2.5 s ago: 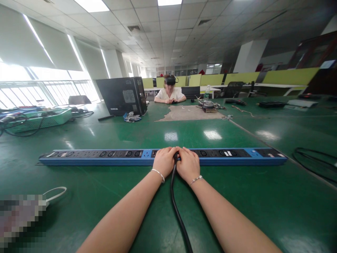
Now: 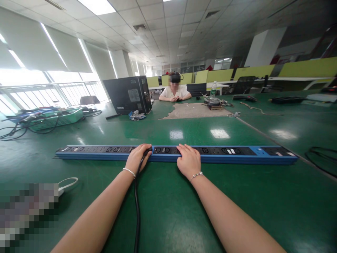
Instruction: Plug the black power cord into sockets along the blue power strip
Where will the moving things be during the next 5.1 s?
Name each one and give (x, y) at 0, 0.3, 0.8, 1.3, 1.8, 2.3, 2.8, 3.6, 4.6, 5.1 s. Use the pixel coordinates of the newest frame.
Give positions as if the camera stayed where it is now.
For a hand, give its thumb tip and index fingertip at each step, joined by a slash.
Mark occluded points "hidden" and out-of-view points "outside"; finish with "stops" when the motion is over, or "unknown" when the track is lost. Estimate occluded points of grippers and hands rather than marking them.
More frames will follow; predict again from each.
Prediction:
black power cord: (136, 197) (137, 196) (137, 196) (138, 197) (138, 195) (109, 194) (110, 194) (113, 200) (115, 203) (115, 201)
left hand: (151, 152)/(151, 147) (152, 151)/(152, 146) (151, 151)/(151, 145) (151, 151)/(152, 145) (143, 144)/(142, 139) (120, 147)/(120, 141) (124, 149)/(125, 143) stops

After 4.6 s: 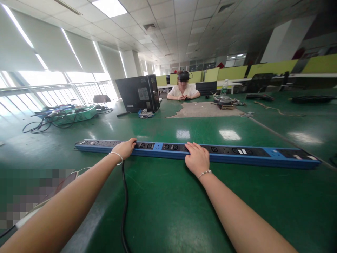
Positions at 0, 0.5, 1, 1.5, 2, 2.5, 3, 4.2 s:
black power cord: (126, 194) (126, 191) (135, 195) (148, 194) (146, 193) (147, 195) (147, 194) (149, 201)
left hand: (135, 144)/(136, 141) (135, 143)/(135, 141) (144, 136)/(145, 136) (157, 140)/(156, 142) (159, 143)/(157, 143) (159, 144)/(157, 144) (159, 143)/(158, 144) (162, 143)/(158, 143)
right hand: (190, 155)/(185, 145) (190, 155)/(185, 145) (189, 155)/(185, 146) (189, 155)/(185, 145) (189, 155)/(185, 146) (189, 155)/(184, 145) (190, 155)/(185, 145) (201, 159)/(197, 146)

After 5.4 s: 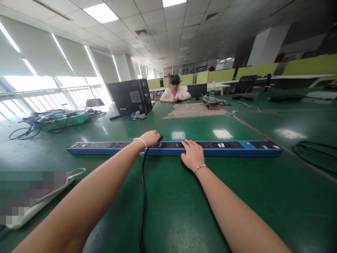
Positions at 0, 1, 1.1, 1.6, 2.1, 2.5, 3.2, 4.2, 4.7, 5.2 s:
black power cord: (144, 191) (158, 190) (158, 190) (162, 191) (162, 192) (162, 190) (163, 189) (166, 180) stops
left hand: (159, 137)/(159, 141) (173, 142)/(172, 145) (174, 142)/(171, 144) (175, 143)/(171, 140) (174, 143)/(171, 140) (176, 142)/(171, 142) (167, 151)/(167, 142) stops
right hand: (185, 152)/(183, 143) (186, 152)/(182, 143) (186, 152)/(182, 143) (186, 152)/(182, 143) (186, 152)/(182, 143) (186, 152)/(182, 143) (171, 152)/(170, 141) (169, 144)/(171, 138) stops

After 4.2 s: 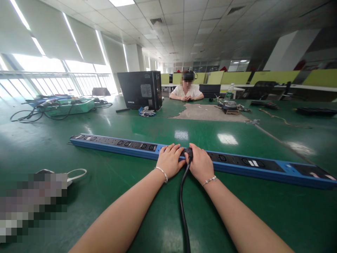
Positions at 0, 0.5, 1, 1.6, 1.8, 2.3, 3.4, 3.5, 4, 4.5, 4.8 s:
black power cord: (181, 198) (181, 197) (181, 196) (181, 196) (181, 196) (185, 194) (259, 197) (256, 196) (248, 201) (245, 210) (246, 210)
right hand: (187, 153)/(189, 146) (187, 153)/(189, 147) (187, 153)/(188, 147) (188, 152)/(188, 147) (188, 152)/(188, 148) (192, 148)/(193, 142) (234, 148)/(228, 150) (233, 148)/(227, 150) (234, 151)/(227, 151) (235, 156)/(231, 150) (234, 158)/(229, 151)

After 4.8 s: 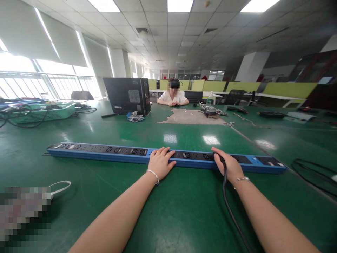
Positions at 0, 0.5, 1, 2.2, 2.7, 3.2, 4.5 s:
black power cord: (226, 199) (224, 198) (225, 199) (242, 197) (281, 208) (286, 212) (271, 208)
right hand: (215, 156)/(211, 150) (215, 156)/(214, 147) (214, 156)/(214, 150) (236, 148)/(228, 145) (267, 154)/(252, 148) (270, 158)/(256, 152) (253, 153)/(246, 152)

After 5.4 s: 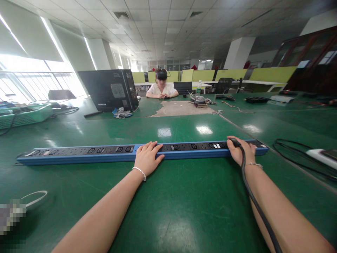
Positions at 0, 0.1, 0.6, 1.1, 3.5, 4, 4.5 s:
black power cord: (248, 188) (248, 188) (248, 189) (248, 187) hidden hidden (265, 185)

